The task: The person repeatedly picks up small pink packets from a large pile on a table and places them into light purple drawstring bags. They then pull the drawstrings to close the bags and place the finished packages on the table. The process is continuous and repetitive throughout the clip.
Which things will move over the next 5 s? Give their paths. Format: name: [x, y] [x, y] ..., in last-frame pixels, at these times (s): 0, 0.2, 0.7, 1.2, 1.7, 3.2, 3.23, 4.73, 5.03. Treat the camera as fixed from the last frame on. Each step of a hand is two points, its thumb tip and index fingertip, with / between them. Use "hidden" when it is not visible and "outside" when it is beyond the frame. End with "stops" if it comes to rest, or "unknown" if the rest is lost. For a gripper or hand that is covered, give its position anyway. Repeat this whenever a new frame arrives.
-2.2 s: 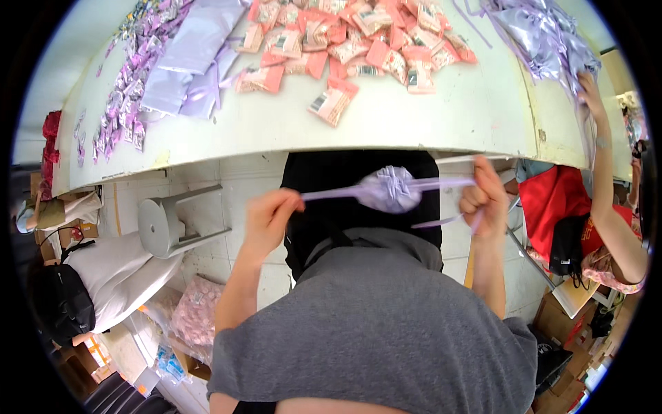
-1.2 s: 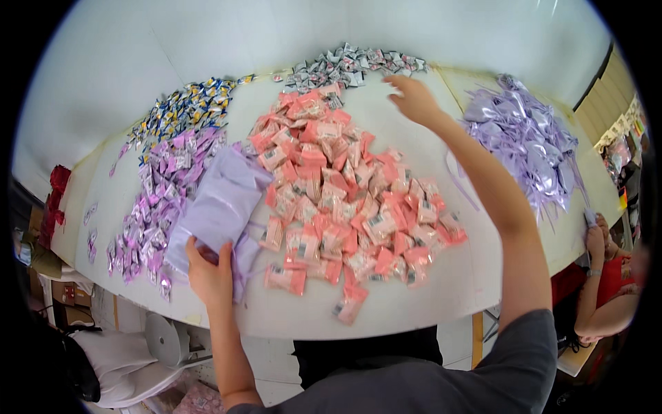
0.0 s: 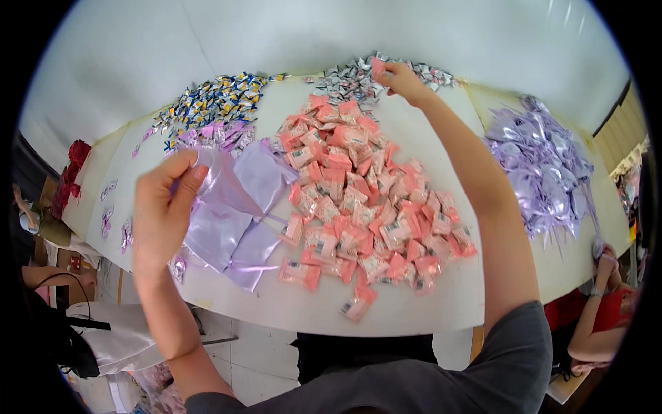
light purple drawstring bag: [221, 188] [294, 358] [392, 374] [373, 360] [375, 347] hidden hidden hidden hidden
light purple drawstring bag: [253, 259] [253, 259] [253, 259] [253, 259] [253, 259] [253, 259] [253, 259] [280, 265] [278, 270]
small pink packet: [380, 69] [417, 106] [394, 274] [371, 353] hidden hidden hidden hidden hidden
left hand: [201, 179]/[193, 188] [261, 349]/[260, 352] [367, 393]/[372, 391] [363, 377]/[371, 375] [349, 350]/[344, 347] [233, 290]/[236, 283] [236, 290]/[239, 281] [264, 296]/[264, 293] [257, 309]/[259, 297]
right hand: [374, 80]/[374, 79] [422, 104]/[400, 109] [394, 378]/[390, 369] [398, 354]/[394, 331] [410, 332]/[409, 330] [377, 107]/[376, 88] [379, 109]/[377, 91] [445, 153]/[442, 149] [364, 333]/[349, 330]

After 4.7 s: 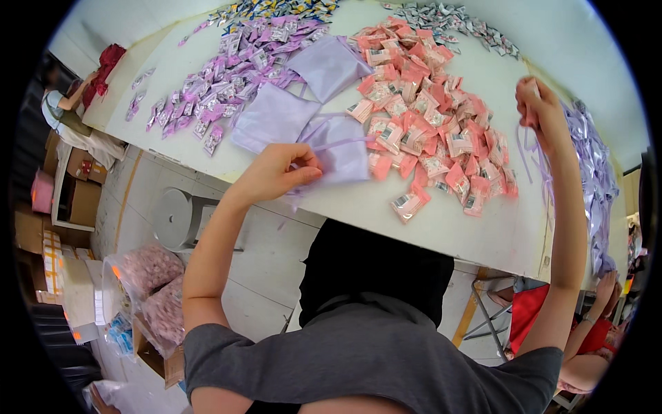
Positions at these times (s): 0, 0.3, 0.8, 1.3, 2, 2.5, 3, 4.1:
light purple drawstring bag: [336, 149] [334, 151] [325, 138] [368, 305] [407, 299] [409, 303] [419, 285] [448, 295]
small pink packet: [410, 203] [410, 203] [406, 198] [413, 344] [412, 301] hidden hidden hidden
left hand: [310, 175]/[312, 172] [298, 188]/[307, 172] [283, 112]/[293, 103] [382, 270]/[388, 265] [409, 289]/[423, 279] [414, 287]/[429, 276] [407, 324]/[409, 300] [399, 275]/[423, 266]
right hand: [520, 93]/[518, 90] [407, 241]/[395, 232] [393, 200]/[391, 185] [401, 351]/[383, 330] [411, 312]/[414, 298] [432, 289]/[428, 279] [443, 280]/[442, 282] [460, 339]/[452, 345]

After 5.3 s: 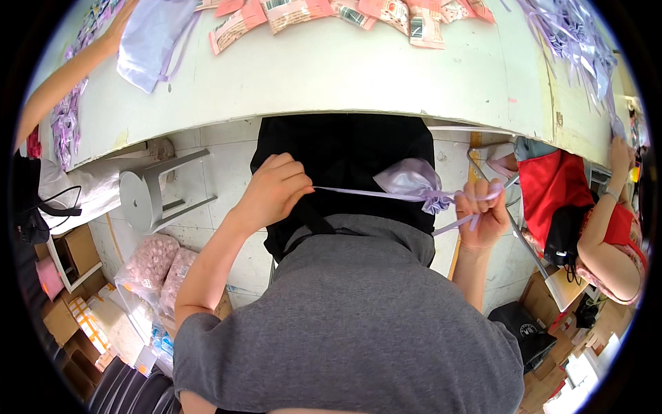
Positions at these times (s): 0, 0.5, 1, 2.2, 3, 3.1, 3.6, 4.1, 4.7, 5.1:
light purple drawstring bag: [412, 181] [433, 188] [419, 203] hidden hidden hidden hidden hidden hidden hidden
light purple drawstring bag: [151, 43] [151, 43] [151, 43] [150, 44] [143, 28] [154, 28] [162, 35] [135, 1] [147, 21] [168, 44]
small pink packet: hidden hidden hidden hidden hidden hidden hidden [204, 4] [212, 7] [228, 8]
left hand: [311, 191]/[305, 187] [418, 195]/[433, 173] [393, 217]/[386, 210] [141, 95]/[140, 85] [140, 71]/[139, 34] [163, 72]/[160, 37] [179, 75]/[172, 50] [141, 31]/outside [136, 51]/[125, 9] [147, 83]/[132, 31]
right hand: [508, 189]/[495, 209] [516, 196]/[501, 214] [454, 224]/[451, 204] outside unknown

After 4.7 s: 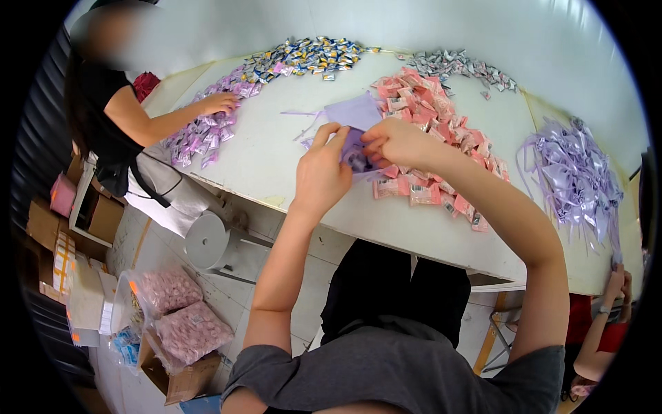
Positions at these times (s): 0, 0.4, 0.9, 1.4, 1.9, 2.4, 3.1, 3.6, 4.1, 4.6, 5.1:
light purple drawstring bag: [355, 151] [362, 176] [329, 146] [430, 279] [563, 185] hidden hidden hidden hidden hidden hidden
light purple drawstring bag: [352, 111] [352, 111] [352, 111] [352, 111] [352, 111] [359, 119] [368, 80] [404, 308] [420, 293] [422, 290] [402, 284]
small pink packet: hidden hidden hidden hidden hidden hidden [458, 87] [453, 187] [418, 321] hidden hidden
left hand: [341, 164]/[347, 131] [337, 187]/[350, 153] [294, 142]/[292, 134] [354, 208]/[351, 205] [324, 113]/[322, 106] [337, 114]/[333, 109] [340, 79]/[341, 66] [411, 278]/[410, 280] [398, 310]/[414, 291] [398, 303]/[420, 282] [386, 287]/[386, 272]
right hand: [380, 151]/[365, 141] [400, 184]/[390, 161] [375, 120]/[377, 123] [567, 234]/[557, 249] [562, 158]/[563, 154] [477, 96]/[487, 82] [463, 94]/[464, 95] [432, 324]/[425, 308] [421, 320]/[415, 318] [433, 308]/[431, 282] [423, 278]/[420, 284]

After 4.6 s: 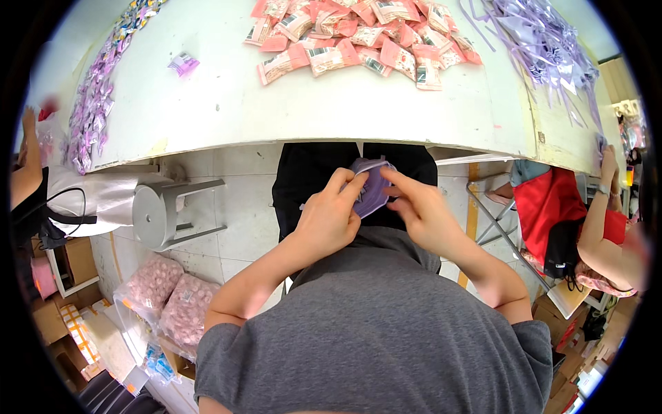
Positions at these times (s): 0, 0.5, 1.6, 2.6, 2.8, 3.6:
light purple drawstring bag: [370, 186] [344, 183] [524, 33] hidden hidden hidden
small purple candy packet: [183, 64] [183, 64] [189, 65] [109, 104] stops
pile of pink packets: [357, 33] [357, 33] [357, 33] [312, 13] [285, 5] [294, 27]
left hand: [347, 210]/[366, 176] [327, 192]/[321, 173] [198, 59]/[175, 52] [293, 84]/[295, 20] [239, 52]/[228, 5] outside
right hand: [394, 205]/[381, 172] [372, 167]/[370, 174] [544, 54]/[557, 36] [356, 45]/outside outside outside

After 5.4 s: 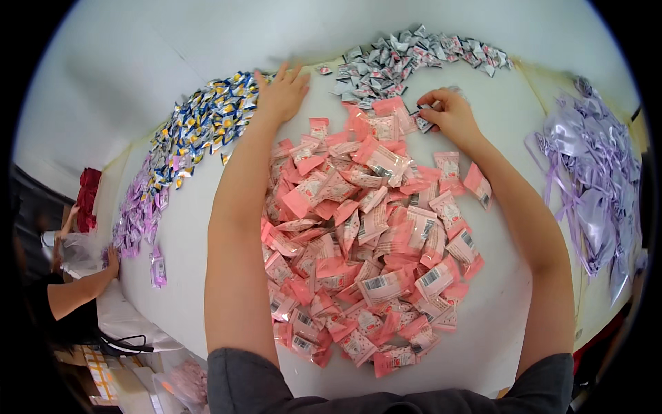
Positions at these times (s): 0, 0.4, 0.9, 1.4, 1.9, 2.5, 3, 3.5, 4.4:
pile of pink packets: [367, 238] [367, 238] [358, 247] [357, 251] [352, 246] [373, 241] [369, 243] [362, 259] [345, 253]
pile of silver candies: [403, 59] [403, 59] [403, 59] [404, 61] [404, 60] [420, 57] [412, 58] [413, 68] [413, 68]
small silver candy: [425, 122] [424, 123] [405, 129] hidden hidden hidden hidden hidden hidden
left hand: [301, 79]/[297, 66] [244, 102]/[243, 93] [375, 144]/[385, 132] [352, 115]/[338, 108] [328, 129]/[325, 117] [324, 128]/[336, 121] [321, 157]/[336, 135] [354, 140]/[371, 121] [252, 168]/[255, 151]
right hand: [424, 113]/[421, 105] [422, 112]/[420, 104] [418, 131]/[409, 115] [393, 117]/[379, 103] [388, 96]/[378, 82] [486, 57]/[512, 62] [475, 55]/[491, 62] [455, 178]/[444, 147] [409, 86]/[388, 85]

